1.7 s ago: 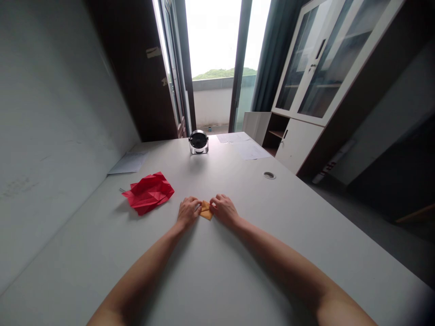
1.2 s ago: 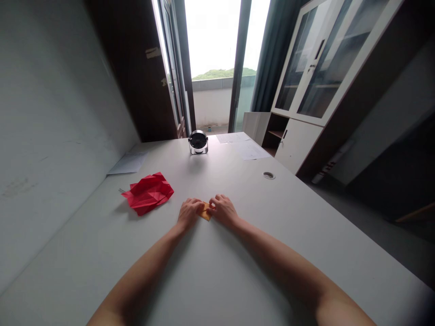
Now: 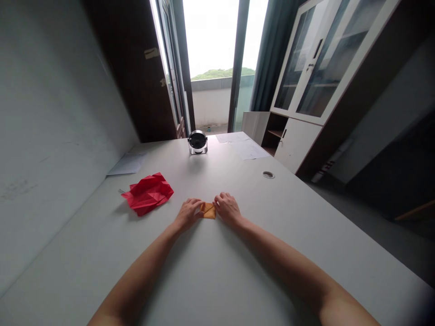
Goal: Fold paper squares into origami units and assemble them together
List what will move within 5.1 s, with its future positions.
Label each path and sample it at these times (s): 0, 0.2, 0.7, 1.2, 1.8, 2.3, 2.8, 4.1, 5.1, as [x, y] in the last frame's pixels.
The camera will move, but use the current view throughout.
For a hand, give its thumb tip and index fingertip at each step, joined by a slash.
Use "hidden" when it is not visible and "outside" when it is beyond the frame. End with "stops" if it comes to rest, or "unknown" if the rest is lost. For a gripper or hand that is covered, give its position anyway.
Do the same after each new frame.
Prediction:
left hand: [203, 213]/[206, 203] [203, 213]/[206, 205] [203, 211]/[205, 200] [202, 208]/[206, 202] [206, 209]/[206, 208] [203, 205]/[201, 208] [203, 205]/[202, 208] [204, 206]/[204, 210] [207, 209]/[204, 213]
right hand: [214, 202]/[216, 203] [211, 208]/[215, 205] [213, 205]/[212, 206] [213, 202]/[213, 203] [209, 204]/[209, 205] [208, 206]/[207, 203] [207, 207]/[207, 205] [206, 208]/[208, 205] [211, 201]/[214, 205]

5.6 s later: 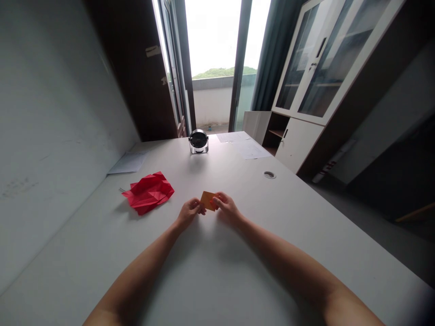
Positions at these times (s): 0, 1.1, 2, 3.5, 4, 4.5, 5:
right hand: [214, 199]/[212, 199] [212, 203]/[211, 206] [214, 206]/[213, 207] [211, 208]/[211, 207] [215, 203]/[215, 205] [211, 208]/[208, 205] [207, 206]/[206, 206]

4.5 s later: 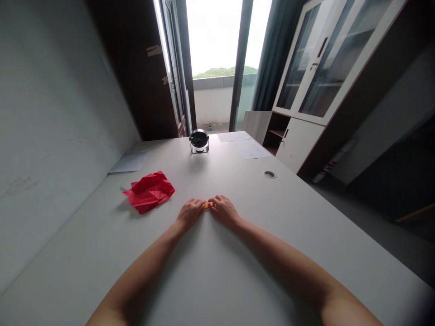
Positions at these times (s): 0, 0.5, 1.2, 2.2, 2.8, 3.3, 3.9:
left hand: [204, 208]/[207, 206] [206, 207]/[206, 206] [200, 203]/[203, 201] [203, 203]/[202, 197] [205, 204]/[205, 205] [205, 205]/[205, 208] [205, 209]/[206, 211]

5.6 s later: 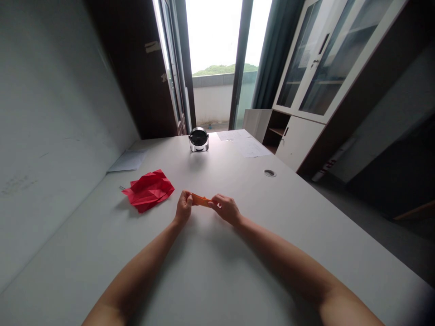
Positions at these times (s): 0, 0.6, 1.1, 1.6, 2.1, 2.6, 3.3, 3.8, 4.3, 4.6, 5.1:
orange origami paper: [200, 201] [203, 199] [205, 201] [205, 201] [206, 203] [207, 204] [205, 202] [206, 200] [206, 198] [232, 180] [249, 178]
left hand: [193, 194]/[192, 196] [197, 203]/[201, 193] [198, 200]/[202, 200] [201, 199]/[204, 199] [201, 201]/[205, 195] [205, 206]/[206, 208] [200, 202]/[200, 205] [195, 199]/[198, 200] [193, 198]/[195, 194] [193, 199]/[196, 196] [194, 200]/[197, 200]
right hand: [210, 203]/[213, 205] [212, 202]/[212, 204] [212, 201]/[213, 204] [212, 202]/[211, 203] [210, 205]/[212, 207] [208, 206]/[212, 208] [213, 203]/[215, 206] [217, 202]/[218, 204] [219, 200]/[217, 202] [241, 182]/[239, 184] [255, 182]/[256, 181]

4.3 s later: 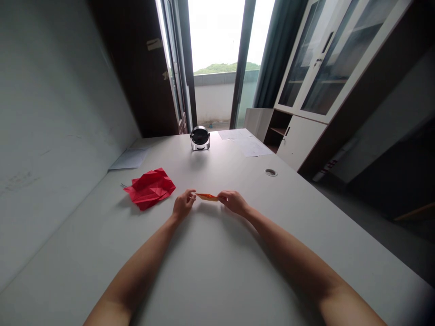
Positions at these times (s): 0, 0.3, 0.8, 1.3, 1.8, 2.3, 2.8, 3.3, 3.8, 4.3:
orange origami paper: [207, 197] [234, 178] [251, 176] [252, 176] [256, 173] stops
red creased paper square: [150, 188] [150, 188] [150, 188] [150, 188] [150, 188] [150, 188] [153, 187] [208, 193] [204, 192] [207, 196]
left hand: [195, 196]/[196, 192] [195, 197]/[197, 195] [195, 199]/[198, 198] [195, 199]/[198, 199] [195, 199]/[199, 199] [165, 193]/[160, 185] [160, 189]/[164, 181] [206, 202]/[210, 195] [203, 197]/[199, 186] [204, 200]/[201, 187]
right hand: [220, 198]/[218, 201] [242, 181]/[240, 183] [256, 181]/[257, 180] [257, 180]/[258, 180] [267, 176]/[268, 174] [258, 176]/[256, 174] [252, 178]/[250, 177] [240, 178]/[236, 177] [212, 198]/[208, 191] [207, 196]/[205, 186]

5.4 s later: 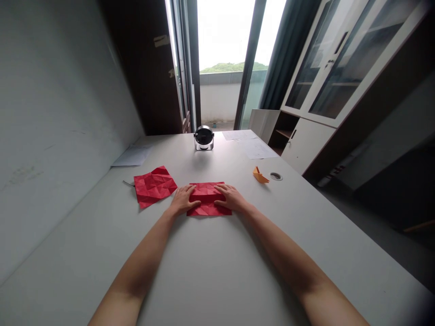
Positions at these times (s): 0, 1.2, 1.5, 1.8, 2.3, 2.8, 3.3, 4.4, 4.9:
left hand: [200, 202]/[197, 187] [190, 187]/[190, 186] [199, 195]/[199, 188] [201, 199]/[202, 191] [204, 201]/[204, 191] [201, 199]/[200, 189] [203, 199]/[204, 190] stops
right hand: [215, 202]/[214, 187] [221, 188]/[219, 187] [221, 192]/[218, 185] [211, 200]/[206, 193] [213, 200]/[212, 189] [209, 201]/[205, 192] [215, 196]/[215, 187] [220, 189]/[219, 178] [211, 200]/[207, 201]

